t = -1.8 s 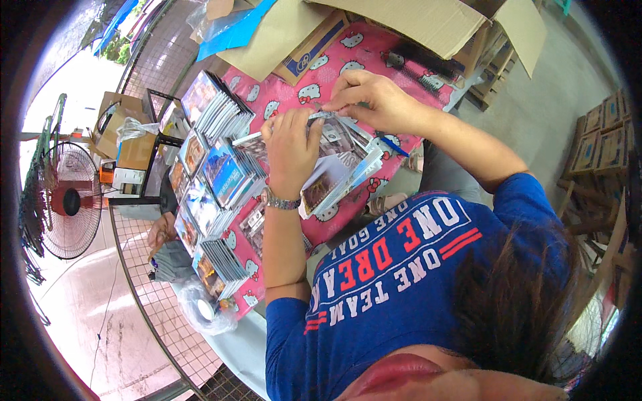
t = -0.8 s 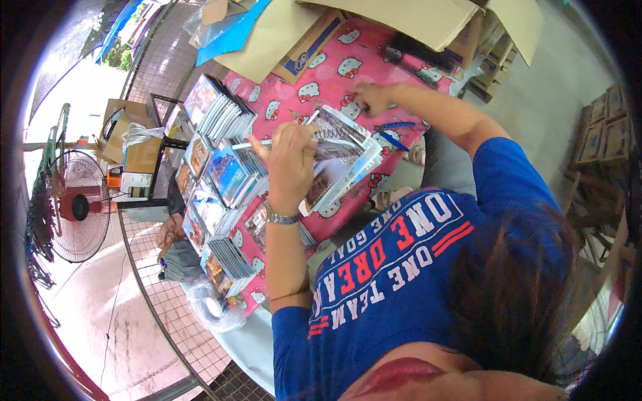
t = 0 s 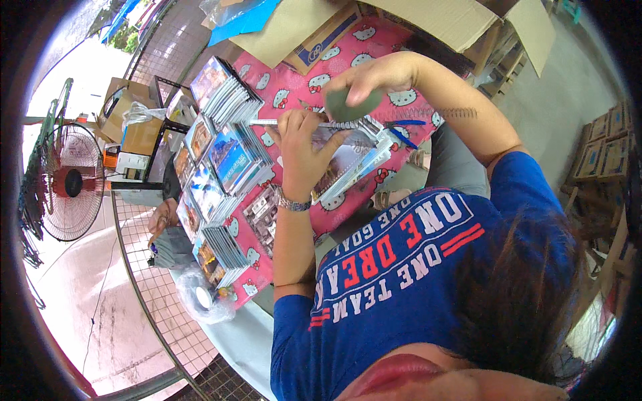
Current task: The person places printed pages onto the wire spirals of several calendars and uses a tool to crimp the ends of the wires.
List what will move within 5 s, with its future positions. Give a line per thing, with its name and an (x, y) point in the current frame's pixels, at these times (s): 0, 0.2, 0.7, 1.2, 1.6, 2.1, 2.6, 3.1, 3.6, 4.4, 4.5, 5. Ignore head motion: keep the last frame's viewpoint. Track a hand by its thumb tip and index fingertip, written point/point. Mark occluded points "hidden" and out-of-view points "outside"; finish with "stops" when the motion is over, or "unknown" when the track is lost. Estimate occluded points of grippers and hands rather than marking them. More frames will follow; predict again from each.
dark green rubber pad: (352, 103) (356, 98) (354, 103) (327, 98) (327, 96) (307, 94) (296, 84) (305, 92) (297, 99) (381, 84) stops
blue-handled pliers: (399, 130) (399, 130) (399, 130) (399, 130) (399, 130) (399, 130) (399, 130) (399, 130) (399, 130) (397, 106) (378, 101) (306, 151)
calendar with gray photo-collage back: (313, 133) (311, 133) (320, 131) (321, 130) (325, 126) (327, 125) (326, 111) (333, 120) (334, 118) (305, 115) (305, 113) (313, 106)
black wire spiral: (396, 116) (384, 118) (383, 116) (368, 116) (358, 110) (343, 109) (331, 93) (339, 102) (334, 101) (286, 99) (285, 97) (297, 96)
left hand: (346, 136)/(324, 122) (348, 134)/(324, 119) (357, 130)/(324, 114) (332, 132)/(306, 119) (334, 126)/(302, 115) (302, 130)/(281, 117) (296, 120)/(280, 115) (306, 126)/(284, 121) (301, 119)/(285, 115) (276, 133)/(276, 133) (278, 134)/(275, 133) (280, 149)/(275, 138)
right hand: (350, 106)/(328, 114) (355, 96)/(322, 107) (348, 106)/(323, 110) (328, 110)/(317, 110) (320, 86)/(308, 102) (296, 87)/(287, 95) (290, 68)/(273, 90) (293, 92)/(284, 95) (285, 96)/(281, 108) (394, 121)/(393, 99) (378, 121)/(374, 94) (317, 167)/(301, 142)

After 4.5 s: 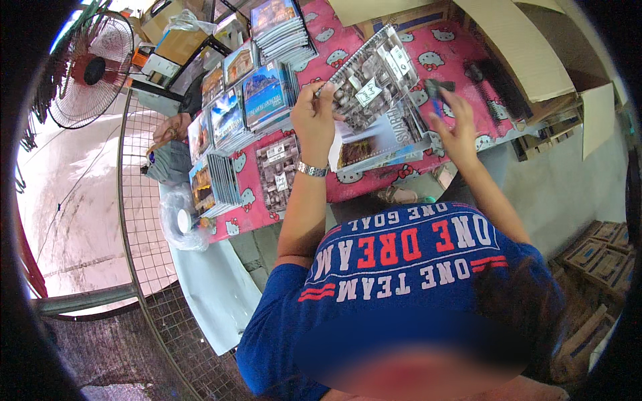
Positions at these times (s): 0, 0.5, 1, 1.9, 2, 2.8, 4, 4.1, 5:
dark green rubber pad: (439, 88) (439, 88) (439, 88) (439, 88) (439, 88) (439, 88) (439, 88) (439, 88) (423, 77)
blue-handled pliers: (437, 102) (363, 115) (443, 103) (454, 134) stops
calendar with gray photo-collage back: (369, 80) (383, 76) (263, 156) (285, 170) (286, 167) (317, 152) stops
calendar with waterfall cover and collage back: (379, 137) (379, 137) (379, 137) (379, 137) (379, 137) (377, 97) (358, 91) (359, 91) (362, 100)
black wire spiral: (355, 56) (366, 62) (262, 144) (302, 168) (303, 166) hidden hidden hidden hidden
black wire spiral: hidden hidden hidden hidden hidden (433, 106) (424, 106) (424, 109) (443, 133)
left hand: (332, 88)/(329, 86) (327, 103)/(327, 91) (234, 119)/(233, 111) (274, 169)/(262, 158) (275, 166)/(261, 155) (369, 102)/(369, 88) (394, 100)/(393, 87) (397, 100)/(399, 84) (390, 118)/(376, 98)
right hand: (429, 120)/(438, 95) (360, 137)/(354, 106) (439, 116)/(441, 95) (482, 75)/(484, 67) (483, 74)/(485, 65) (428, 101)/(428, 79) (418, 106)/(412, 91) (419, 105)/(413, 87) (420, 85)/(421, 76)

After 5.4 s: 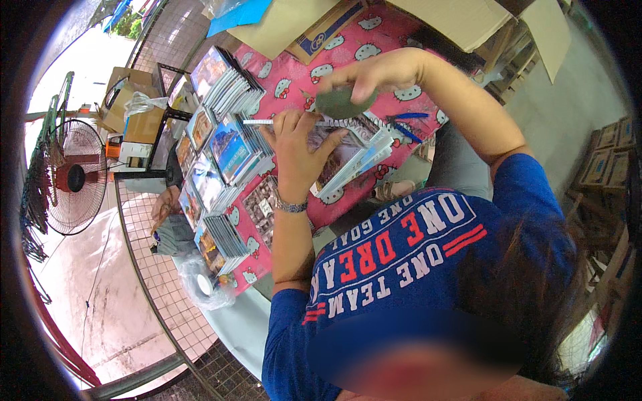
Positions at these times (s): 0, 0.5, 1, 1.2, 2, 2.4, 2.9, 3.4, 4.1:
dark green rubber pad: (345, 102) (334, 109) (317, 97) (313, 100) (301, 112) (283, 113) (283, 116) (373, 84) (373, 84)
blue-handled pliers: (403, 123) (403, 123) (403, 123) (403, 123) (403, 123) (403, 123) (403, 123) (404, 127) (289, 150)
calendar with waterfall cover and collage back: (301, 130) (304, 132) (303, 135) (306, 133) (317, 134) (317, 133) (315, 129) (298, 108) (301, 107)
black wire spiral: (376, 122) (366, 121) (355, 124) (350, 120) (338, 121) (318, 118) (311, 115) (282, 90) (294, 92)
left hand: (345, 136)/(320, 119) (344, 138)/(312, 117) (324, 138)/(300, 120) (319, 137)/(296, 122) (309, 135)/(285, 123) (285, 140)/(268, 129) (278, 136)/(269, 131) (268, 134)/(269, 133) (276, 135)/(268, 127)
right hand: (357, 87)/(319, 98) (348, 110)/(319, 108) (331, 112)/(306, 107) (320, 112)/(301, 108) (313, 116)/(297, 115) (283, 108)/(272, 115) (291, 116)/(294, 117) (407, 135)/(405, 111) (309, 155)/(287, 127)

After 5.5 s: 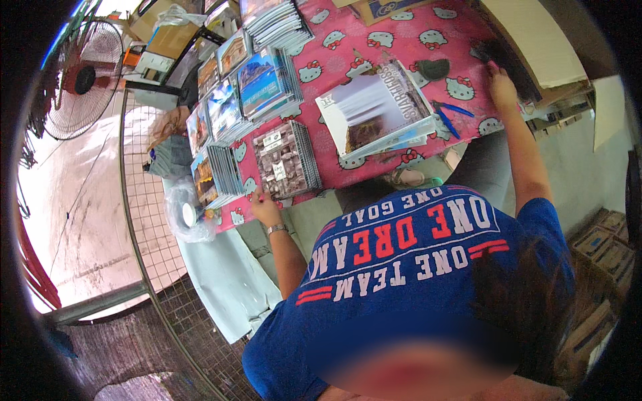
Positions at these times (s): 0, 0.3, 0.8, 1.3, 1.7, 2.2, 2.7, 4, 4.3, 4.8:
dark green rubber pad: (432, 68) (432, 68) (432, 68) (432, 68) (432, 68) hidden hidden hidden hidden (414, 67)
calendar with waterfall cover and collage back: (371, 110) (371, 110) (382, 102) (391, 101) (371, 72) (365, 74) (364, 73) (369, 76) (378, 81) (387, 89)
black wire spiral: (487, 58) (475, 51) (458, 65) (447, 74) (437, 74) (420, 76) (418, 75) (424, 89) (426, 92) (419, 113)
left hand: (267, 188)/(259, 186) (363, 126)/(357, 108) (394, 134)/(395, 120) (386, 123)/(390, 109) (373, 73)/(368, 54) (377, 76)/(377, 60) (385, 71)/(385, 59) (394, 76)/(390, 63) (394, 82)/(395, 64) (386, 87)/(382, 75)
right hand: (489, 74)/(490, 64) (476, 52)/(476, 42) (456, 68)/(453, 54) (447, 77)/(439, 67) (403, 88)/(413, 58) (419, 67)/(407, 54) (416, 67)/(402, 56) (415, 81)/(405, 60) (414, 76)/(404, 49) (413, 66)/(430, 58)

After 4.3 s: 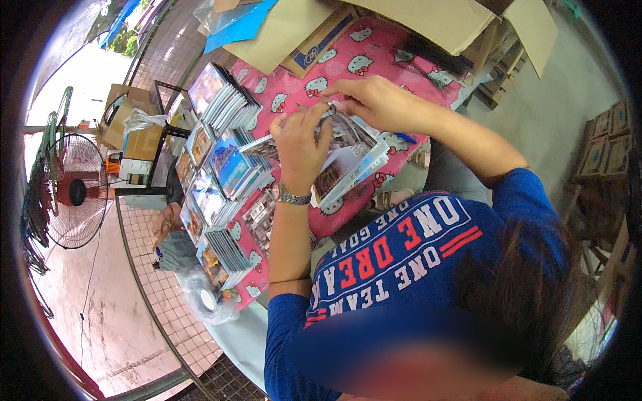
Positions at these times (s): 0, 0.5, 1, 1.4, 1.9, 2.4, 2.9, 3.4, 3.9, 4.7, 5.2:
dark green rubber pad: hidden (359, 96) (349, 93) (344, 103) (356, 96) (327, 100) (320, 103) (298, 95) (284, 96) (359, 93) (359, 93)
blue-handled pliers: (404, 137) (404, 137) (404, 137) (404, 137) (404, 137) (404, 137) (404, 137) (404, 137) (404, 137) (392, 128) (365, 101)
calendar with waterfall cover and collage back: (291, 140) (296, 146) (304, 132) (308, 130) (309, 132) (308, 131) (313, 127) (321, 128) (322, 125) (300, 112) (303, 119)
black wire spiral: (359, 120) (364, 140) (375, 123) (374, 120) (376, 123) (361, 112) (347, 109) (338, 112) (328, 107) (282, 97) (284, 105)
left hand: (330, 124)/(325, 108) (325, 131)/(319, 122) (346, 128)/(328, 116) (348, 133)/(327, 118) (349, 131)/(320, 112) (324, 134)/(302, 117) (326, 128)/(302, 113) (298, 130)/(283, 118) (293, 130)/(278, 122) (265, 138)/(269, 138) (271, 133)/(273, 137)
right hand: (343, 112)/(326, 92) (355, 97)/(367, 82) (350, 101)/(327, 100) (355, 114)/(336, 109) (356, 107)/(331, 110) (330, 107)/(315, 108) (325, 103)/(308, 102) (305, 106)/(293, 107) (286, 95)/(273, 107) (388, 131)/(386, 105) (364, 118)/(359, 86)

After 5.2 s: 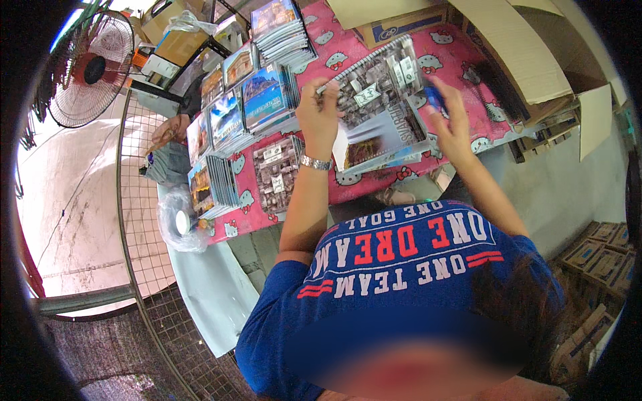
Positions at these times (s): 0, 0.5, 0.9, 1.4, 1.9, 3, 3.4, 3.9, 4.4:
blue-handled pliers: (433, 97) (354, 115) (349, 114) (436, 104) (449, 137) stops
calendar with waterfall cover and collage back: (374, 84) (371, 77) (374, 77) (281, 136) (287, 168) (296, 167) stops
calendar with waterfall cover and collage back: (381, 137) (381, 137) (381, 137) (381, 137) (381, 137) (379, 122) (376, 120) (357, 97) (351, 94)
black wire spiral: (363, 62) (359, 63) (361, 65) (279, 130) (305, 167) (305, 169) (305, 169) hidden hidden
black wire spiral: hidden hidden hidden hidden hidden (433, 129) (426, 133) (422, 116) (417, 95)
left hand: (331, 83)/(330, 87) (327, 91)/(328, 85) (328, 102)/(325, 91) (244, 121)/(243, 114) (281, 164)/(265, 152) (390, 150)/(393, 138) (389, 146)/(394, 128) (375, 97)/(373, 83) (388, 100)/(389, 87)
right hand: (426, 112)/(435, 82) (363, 135)/(358, 95) (358, 131)/(351, 101) (430, 127)/(430, 95) (463, 98)/(470, 89) (432, 132)/(427, 125) (419, 140)/(415, 129) (403, 116)/(404, 90) (419, 89)/(408, 78)

